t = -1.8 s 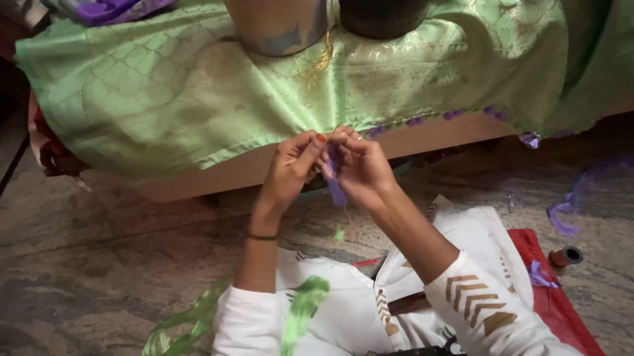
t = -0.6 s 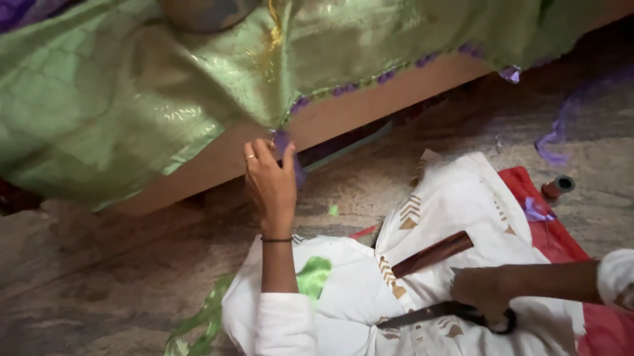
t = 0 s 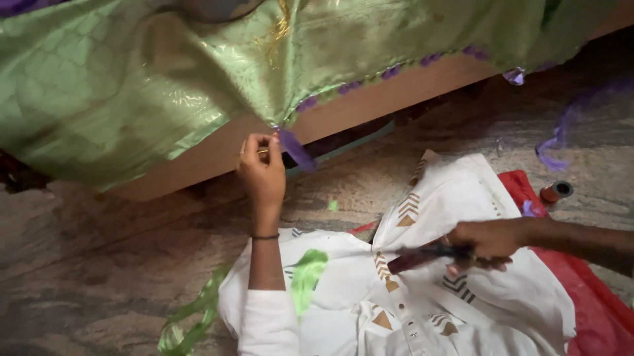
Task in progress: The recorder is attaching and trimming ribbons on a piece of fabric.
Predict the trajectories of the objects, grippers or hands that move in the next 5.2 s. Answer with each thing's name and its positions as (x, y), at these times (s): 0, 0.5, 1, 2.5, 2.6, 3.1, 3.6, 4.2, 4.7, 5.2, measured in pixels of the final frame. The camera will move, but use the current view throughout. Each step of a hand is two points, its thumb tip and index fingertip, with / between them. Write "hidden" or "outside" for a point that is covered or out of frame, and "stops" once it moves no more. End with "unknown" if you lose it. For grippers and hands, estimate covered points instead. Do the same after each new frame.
black-handled scissors: (441, 251) (355, 202) (350, 198) (337, 143) (334, 145) (341, 146) (390, 172) hidden hidden hidden
purple silk thread bundle: (295, 149) (290, 190) (283, 181) (287, 181) (287, 188) (292, 188) (286, 195) (292, 180) (318, 203) (430, 224)
green satin fabric: (267, 67) (269, 83) (264, 83) (261, 75) (259, 76) (256, 79) (229, 73) stops
left hand: (273, 137)/(272, 142) (263, 158)/(268, 160) (270, 159)/(271, 162) (288, 160)/(300, 161) (289, 161)/(300, 159) (294, 162)/(302, 160) (283, 162)/(294, 160) (293, 166)/(305, 162) (290, 182)/(295, 176) (275, 174)/(281, 175)
right hand: (452, 273)/(460, 269) (387, 217)/(401, 229) (376, 217)/(396, 225) (386, 168)/(394, 144) (384, 168)/(392, 144) (400, 171)/(393, 143) (422, 194)/(428, 185) (422, 297)/(401, 270) (356, 236)/(355, 245) (482, 250)/(471, 213)

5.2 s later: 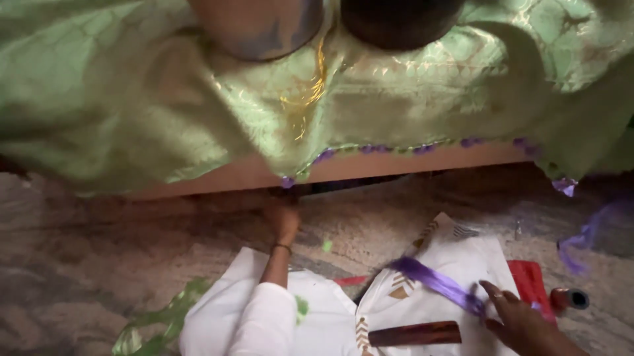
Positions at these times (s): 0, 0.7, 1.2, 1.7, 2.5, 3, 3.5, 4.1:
purple silk thread bundle: (440, 284) (450, 298) (450, 298) (450, 298) (450, 298) (458, 291) (432, 293) (288, 240)
green satin fabric: (305, 109) (323, 92) (327, 93) (331, 93) (330, 98) (327, 99) (323, 93) (333, 93)
left hand: (291, 188)/(297, 191) (293, 173)/(303, 167) (313, 172)/(313, 168) (333, 165)/(337, 160) (333, 168)/(341, 162) (300, 170)/(323, 157) (277, 167)/(275, 168) (285, 168)/(277, 175)
right hand: (486, 322)/(482, 280) (421, 142)/(389, 133) (490, 122)/(476, 120) (504, 125)/(493, 118) (480, 252)/(483, 241) (508, 313)/(509, 310) (442, 220)/(452, 214) (309, 185)/(306, 182)

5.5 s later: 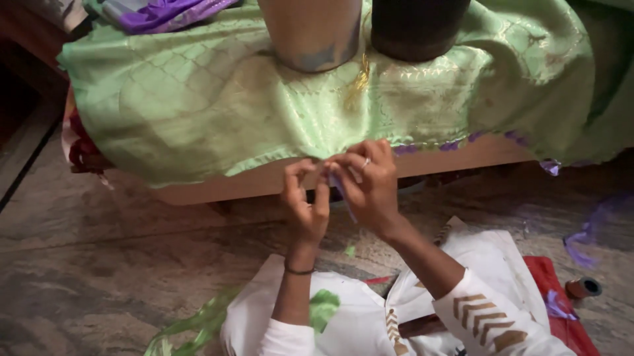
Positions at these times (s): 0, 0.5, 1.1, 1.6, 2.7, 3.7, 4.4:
brown comb: (424, 325) (424, 325) (424, 325) (424, 325) (424, 325) (424, 325) (440, 265)
purple silk thread bundle: (342, 193) (347, 210) (349, 201) (344, 131) (342, 219) (343, 183) (353, 198)
left hand: (322, 175)/(315, 168) (340, 167)/(350, 160) (336, 168)/(345, 166) (326, 169)/(347, 163) (332, 177)/(322, 182) (341, 170)/(348, 175) (339, 167)/(347, 172)
right hand: (332, 166)/(332, 159) (348, 148)/(342, 146) (349, 130)/(347, 129) outside/(372, 4) (348, 277)/(348, 280) (344, 181)/(341, 176) (439, 269)/(414, 259)

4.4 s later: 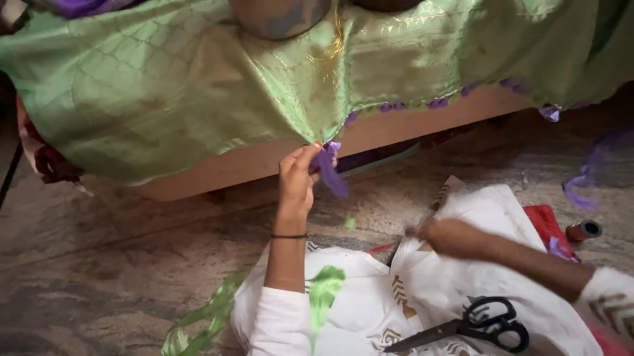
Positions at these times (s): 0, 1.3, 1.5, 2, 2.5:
brown comb: (426, 232) (382, 167) (381, 168) (407, 180) (430, 280)
purple silk thread bundle: (331, 175) (326, 179) (327, 176) (331, 188) (326, 197)
left hand: (316, 145)/(325, 149) (320, 151)/(325, 158) (319, 152)/(325, 156) (319, 152)/(330, 154) (319, 171)/(328, 171)
right hand: (430, 235)/(405, 229) (379, 160)/(368, 151) (374, 157)/(360, 153) (375, 177)/(364, 175) (370, 203)/(358, 190)

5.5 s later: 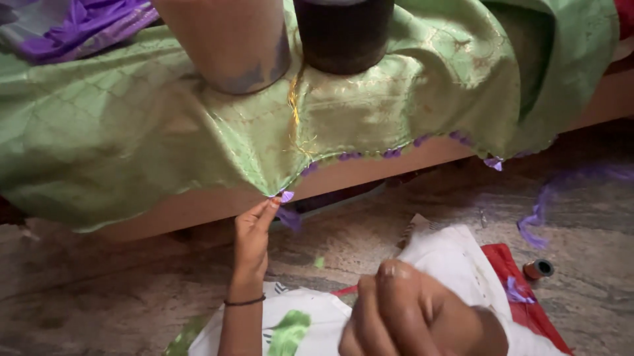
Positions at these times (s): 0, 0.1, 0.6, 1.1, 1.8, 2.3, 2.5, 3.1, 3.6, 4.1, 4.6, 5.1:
purple silk thread bundle: (288, 217) (286, 223) (275, 225) (274, 237) (284, 238) (265, 212) (266, 216) (265, 214) (274, 225) (265, 216) (263, 225) (278, 233)
green satin fabric: (292, 129) (290, 130) (284, 133) (281, 131) (295, 131) (280, 123) (277, 129) (275, 127) (274, 126) (270, 119) (268, 126) (268, 129)
left hand: (275, 204)/(282, 197) (274, 203)/(281, 196) (265, 208)/(273, 201) (265, 206)/(271, 202) (270, 205)/(278, 200) (266, 207)/(263, 202) (267, 207)/(264, 204) (267, 205)/(266, 205) (268, 205)/(266, 203) (268, 206)/(269, 204) (264, 208)/(260, 203) (263, 208)/(268, 205)

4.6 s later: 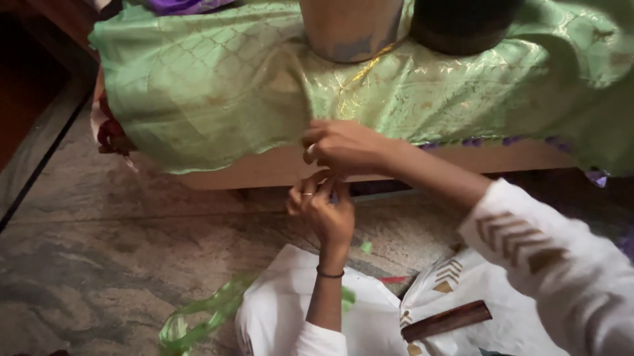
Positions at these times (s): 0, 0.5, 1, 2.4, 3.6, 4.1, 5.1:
purple silk thread bundle: (337, 196) (349, 208) (335, 196) (336, 186) (357, 206) (359, 200) (363, 202)
left hand: (342, 180)/(337, 174) (340, 180)/(344, 178) (339, 178)/(334, 172) (337, 178)/(336, 175) (348, 179)/(348, 181) (353, 181)/(342, 177) (354, 176)/(355, 172)
right hand: (324, 173)/(322, 164) (352, 182)/(345, 173) (325, 164)/(326, 162) (349, 174)/(338, 165) (360, 169)/(357, 169) (358, 170)/(355, 171) (368, 174)/(367, 175)

